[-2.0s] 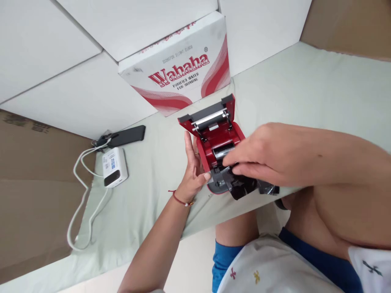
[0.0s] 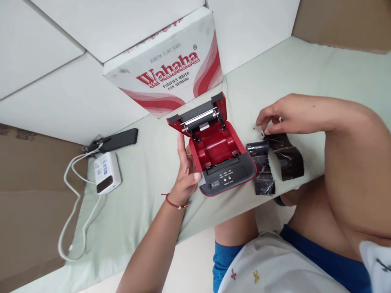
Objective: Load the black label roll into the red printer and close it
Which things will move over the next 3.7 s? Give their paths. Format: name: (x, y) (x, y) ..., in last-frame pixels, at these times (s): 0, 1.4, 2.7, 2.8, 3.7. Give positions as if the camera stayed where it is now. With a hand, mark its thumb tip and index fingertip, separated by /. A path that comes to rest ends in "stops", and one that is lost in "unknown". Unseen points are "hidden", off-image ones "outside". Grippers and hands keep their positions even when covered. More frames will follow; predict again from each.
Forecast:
red and black label printer: (216, 153) (211, 151) (210, 153) (210, 153) (208, 155)
black label roll with wrinkled tail: (257, 150) (220, 157) (219, 155) (218, 153) (219, 162)
left hand: (201, 175)/(181, 131) (199, 170)/(181, 131) (201, 169)/(182, 131) (201, 170)/(181, 131) (174, 163)/(167, 131)
right hand: (268, 131)/(259, 128) (226, 154)/(224, 161) (222, 148)/(223, 154) (219, 148)/(219, 156) (222, 177)/(212, 167)

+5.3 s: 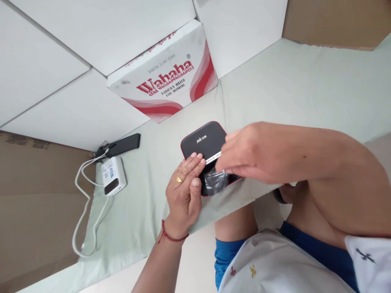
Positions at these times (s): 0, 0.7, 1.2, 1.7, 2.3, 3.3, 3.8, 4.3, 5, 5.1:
black label roll with smooth tail: (261, 133) (261, 133) (261, 133) (261, 133) (261, 133) (272, 135) (210, 151) (212, 159) (219, 175) (219, 175)
black label roll with wrinkled tail: (216, 178) hidden hidden (212, 155) hidden (255, 173) stops
left hand: (196, 180)/(208, 163) (200, 184)/(172, 146) (201, 177)/(174, 143) (199, 177)/(178, 141) (199, 177)/(180, 141) (198, 176)/(187, 142) (199, 174)/(183, 140) (199, 176)/(184, 141) (178, 176)/(174, 145) (172, 174)/(198, 159)

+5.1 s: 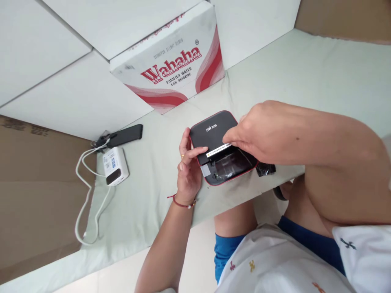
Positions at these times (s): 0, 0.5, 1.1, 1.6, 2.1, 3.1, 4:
black label roll with smooth tail: (226, 166) (226, 166) (226, 152) (220, 145) (221, 144) (220, 145) (284, 142)
black label roll with wrinkled tail: (265, 168) (265, 168) (265, 168) (265, 168) (265, 168) (265, 168) (251, 134)
left hand: (180, 164)/(205, 150) (207, 172)/(204, 150) (209, 168)/(182, 133) (208, 169)/(189, 133) (209, 168)/(189, 132) (208, 168)/(192, 133) (208, 168)/(189, 132)
right hand: (241, 140)/(245, 148) (237, 136)/(235, 147) (246, 180)/(255, 190) (229, 140)/(226, 145) (231, 139)/(224, 141) (228, 141)/(223, 143) (255, 133)/(242, 130)

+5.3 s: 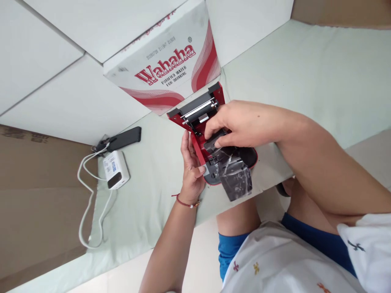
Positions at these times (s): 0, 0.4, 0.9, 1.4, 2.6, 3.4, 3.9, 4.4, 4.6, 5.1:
red and black label printer: (214, 142) (215, 142) (216, 142) (214, 143) (223, 148) (217, 145) (214, 143) (220, 144) (224, 145) (226, 146)
black label roll with wrinkled tail: (217, 142) (218, 146) (218, 144) (219, 148) (223, 154) (225, 166) (220, 145) (224, 144) (228, 144) (228, 143)
left hand: (206, 167)/(187, 132) (206, 168)/(185, 131) (207, 168)/(185, 131) (204, 169)/(182, 131) (196, 171)/(211, 154) (206, 167)/(179, 129) (206, 165)/(182, 128) (206, 166)/(185, 127) (207, 166)/(186, 127) (204, 157)/(196, 129)
right hand: (217, 142)/(207, 144) (223, 144)/(219, 149) (212, 109)/(198, 120) (227, 166)/(232, 168) (244, 135)/(238, 145) (242, 161)/(230, 170) (230, 141)/(229, 149) (232, 136)/(229, 141) (237, 138)/(232, 141) (237, 136)/(227, 139)

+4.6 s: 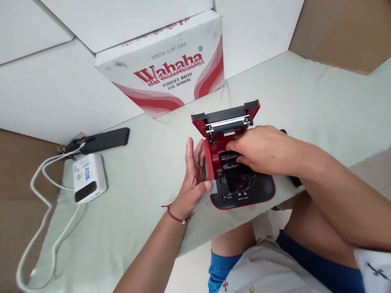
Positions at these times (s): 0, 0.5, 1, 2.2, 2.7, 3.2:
red and black label printer: (235, 163) (235, 164) (235, 163) (227, 165) (226, 163) (223, 163)
black label roll with smooth tail: (282, 133) (282, 133) (282, 133) hidden (236, 161) (225, 163)
black label roll with wrinkled tail: (232, 159) (231, 158) (230, 160) (275, 183) stops
left hand: (213, 184)/(190, 137) (208, 172)/(200, 140) (207, 168)/(210, 150) (197, 174)/(202, 163) (193, 187)/(186, 160) (236, 216)/(234, 192)

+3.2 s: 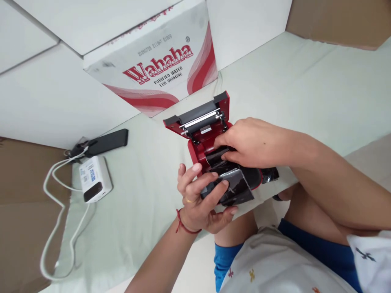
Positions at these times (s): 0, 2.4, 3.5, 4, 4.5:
black label roll with smooth tail: (220, 156) hidden (254, 132) (275, 138) (282, 127)
black label roll with wrinkled tail: (269, 174) (269, 174) (269, 174) (269, 174) (275, 157)
left hand: (231, 208)/(228, 185) (206, 185)/(175, 138) (203, 181)/(184, 139) (203, 179)/(187, 139) (203, 180)/(189, 139)

